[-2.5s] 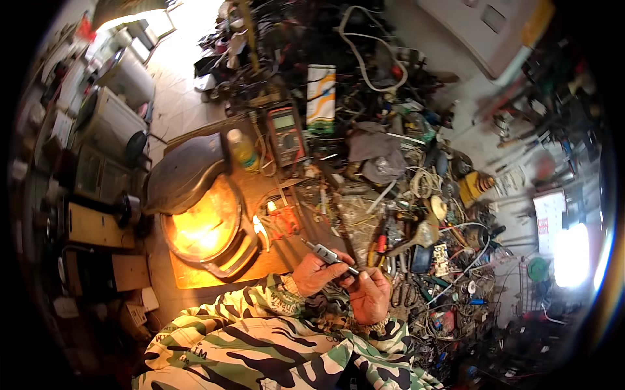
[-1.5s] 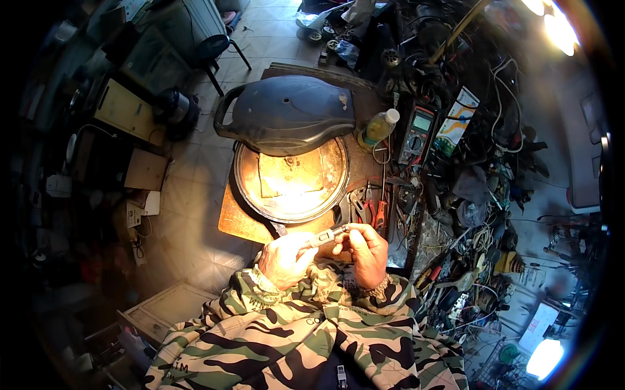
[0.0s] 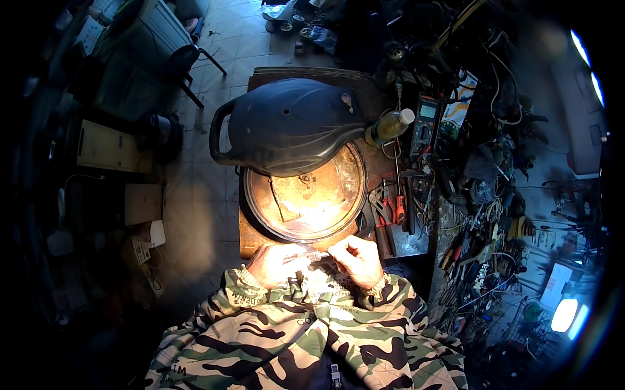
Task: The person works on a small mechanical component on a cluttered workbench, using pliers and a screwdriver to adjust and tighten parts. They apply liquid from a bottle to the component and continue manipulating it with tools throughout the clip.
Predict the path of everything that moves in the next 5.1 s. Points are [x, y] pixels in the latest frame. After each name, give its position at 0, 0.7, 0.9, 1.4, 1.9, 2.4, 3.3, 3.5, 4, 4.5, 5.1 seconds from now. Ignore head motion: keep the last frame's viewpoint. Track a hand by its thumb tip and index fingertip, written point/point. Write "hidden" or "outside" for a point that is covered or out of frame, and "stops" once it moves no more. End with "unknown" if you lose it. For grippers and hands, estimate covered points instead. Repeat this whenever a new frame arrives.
small grey metal component with shaft: [312, 255] [307, 208] [307, 204] [310, 195] [308, 189] [308, 185] [312, 190] [311, 206] [298, 221] [308, 218] [328, 211]
groove-joint pliers with black and red handles: [381, 222] [381, 222] [381, 222] [381, 222] [381, 222] [381, 222] [381, 222] [381, 222] [381, 222] [376, 206] [377, 222]
left hand: [305, 263]/[304, 254] [302, 218]/[300, 211] [303, 213]/[301, 208] [262, 181]/[253, 144] [284, 194]/[279, 176] [292, 197]/[290, 187] [301, 205]/[299, 198] [305, 213]/[302, 209] [295, 230]/[296, 223] [308, 230]/[310, 231] [327, 223]/[320, 209]
right hand: [331, 250]/[333, 256] [329, 206]/[326, 210] [328, 201]/[324, 205] [335, 192]/[330, 199] [335, 187]/[330, 197] [326, 173]/[327, 187] [333, 179]/[330, 184] [324, 196]/[322, 202] [373, 243]/[384, 236] [373, 233]/[386, 224] [376, 252]/[368, 242]

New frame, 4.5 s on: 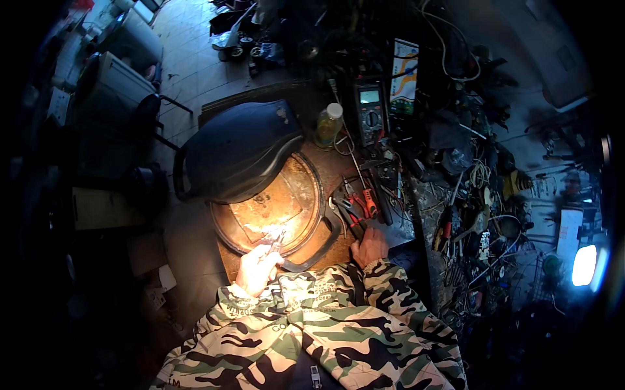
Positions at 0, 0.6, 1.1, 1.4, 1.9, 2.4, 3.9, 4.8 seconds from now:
small grey metal component with shaft: [274, 246] [283, 235] [284, 240] [281, 239] [277, 236] [277, 232] [286, 225] [285, 227]
groove-joint pliers with black and red handles: [351, 215] [341, 234] [329, 248] [325, 247] [317, 244] [318, 242] [331, 237] [333, 238]
left hand: [277, 257]/[280, 257] [285, 246]/[277, 235] [285, 251]/[280, 239] [282, 250]/[279, 238] [277, 247]/[275, 234] [275, 243]/[273, 230] [288, 236]/[280, 220] [280, 242]/[288, 222]
right hand: [357, 243]/[367, 231] [350, 263]/[341, 255] [349, 281]/[341, 260] [345, 281]/[339, 257] [346, 275]/[338, 248] [344, 272]/[338, 245] [350, 267]/[349, 250] [351, 266]/[349, 250]

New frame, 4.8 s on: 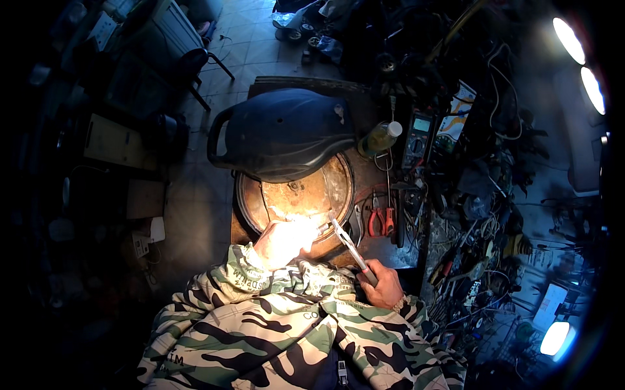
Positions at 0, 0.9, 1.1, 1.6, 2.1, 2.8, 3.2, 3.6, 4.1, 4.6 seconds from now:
small grey metal component with shaft: [314, 230] [309, 213] [306, 222] [314, 237] [319, 220] [321, 230] [306, 233] [314, 231] [325, 215] [297, 228]
groove-joint pliers with black and red handles: [354, 252] [351, 237] [348, 240] [355, 252] [354, 245] [359, 250] [387, 227] [380, 222] [375, 229] [375, 229]
plastic bottle of yellow oil: [378, 139] [378, 139] [378, 139] [378, 139] [378, 139] [378, 139] [378, 139] [378, 139] [378, 139] [386, 183]
white bottle cap: [394, 129] [394, 129] [394, 129] [394, 129] [394, 129] [394, 129] [394, 129] [394, 129] [391, 126] [419, 154]
left hand: [306, 243]/[318, 226] [301, 223]/[302, 219] [297, 218]/[310, 231] [311, 251]/[318, 255] [314, 230]/[312, 215] [322, 241]/[318, 221] [318, 247]/[316, 226] [323, 243]/[322, 223] [324, 222]/[334, 220] [312, 235]/[312, 225]
right hand: [359, 281]/[361, 266] [353, 268]/[354, 262] [353, 270]/[354, 256] [367, 271]/[366, 253] [355, 275]/[357, 264] [363, 278]/[364, 259] [383, 251]/[392, 242] [377, 243]/[393, 230] [360, 151]/[379, 130] [374, 193]/[384, 169]

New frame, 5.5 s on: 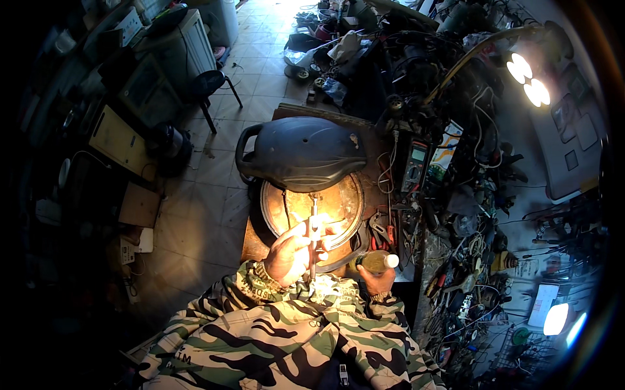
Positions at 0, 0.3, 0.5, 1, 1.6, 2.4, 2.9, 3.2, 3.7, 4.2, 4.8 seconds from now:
small grey metal component with shaft: [314, 228] [309, 233] [309, 235] [341, 248] [372, 248] [381, 251] [383, 251] [386, 252] [382, 249] [381, 243] [385, 230]
plastic bottle of yellow oil: [374, 263] [366, 266] [376, 261] [378, 259] [389, 267] [392, 271] [392, 266] [393, 264] [390, 266] [389, 259] [421, 244]
white bottle cap: [392, 261] [383, 265] [392, 264] [390, 261] hidden hidden hidden hidden [393, 229] [390, 224] [390, 224]
left hand: [308, 238]/[326, 217] [307, 244]/[322, 222] [310, 246]/[320, 228] [353, 265]/[349, 251] [369, 276]/[385, 249] [383, 279]/[389, 257] [387, 281]/[390, 257] [384, 277]/[393, 258] [384, 279]/[388, 256] [388, 276]/[388, 251] [388, 241]/[386, 215]
right hand: [359, 267]/[372, 256] [358, 270]/[356, 265] [361, 268]/[375, 255] [359, 266]/[380, 251] [374, 270]/[393, 269] [384, 279]/[389, 267] [385, 278]/[393, 266] [395, 277]/[393, 270] [387, 231]/[394, 224] [376, 279]/[387, 247] [394, 261]/[416, 235]

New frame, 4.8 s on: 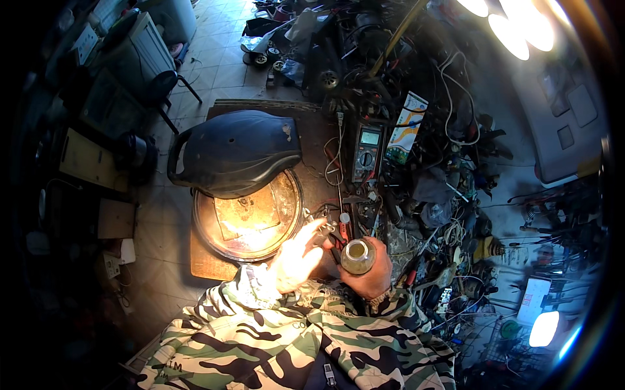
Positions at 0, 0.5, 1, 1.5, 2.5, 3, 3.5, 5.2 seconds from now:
plastic bottle of yellow oil: [357, 257] [363, 249] [363, 249] [365, 248] [367, 249] stops
left hand: [321, 251]/[321, 218] [313, 251]/[323, 236] [318, 250]/[327, 233] stops
right hand: [340, 267]/[364, 238] [357, 262]/[375, 230] [361, 262]/[377, 229] [365, 263]/[379, 230] [371, 264]/[381, 230] [373, 264]/[383, 230] [375, 265]/[384, 229] [380, 266]/[388, 228]

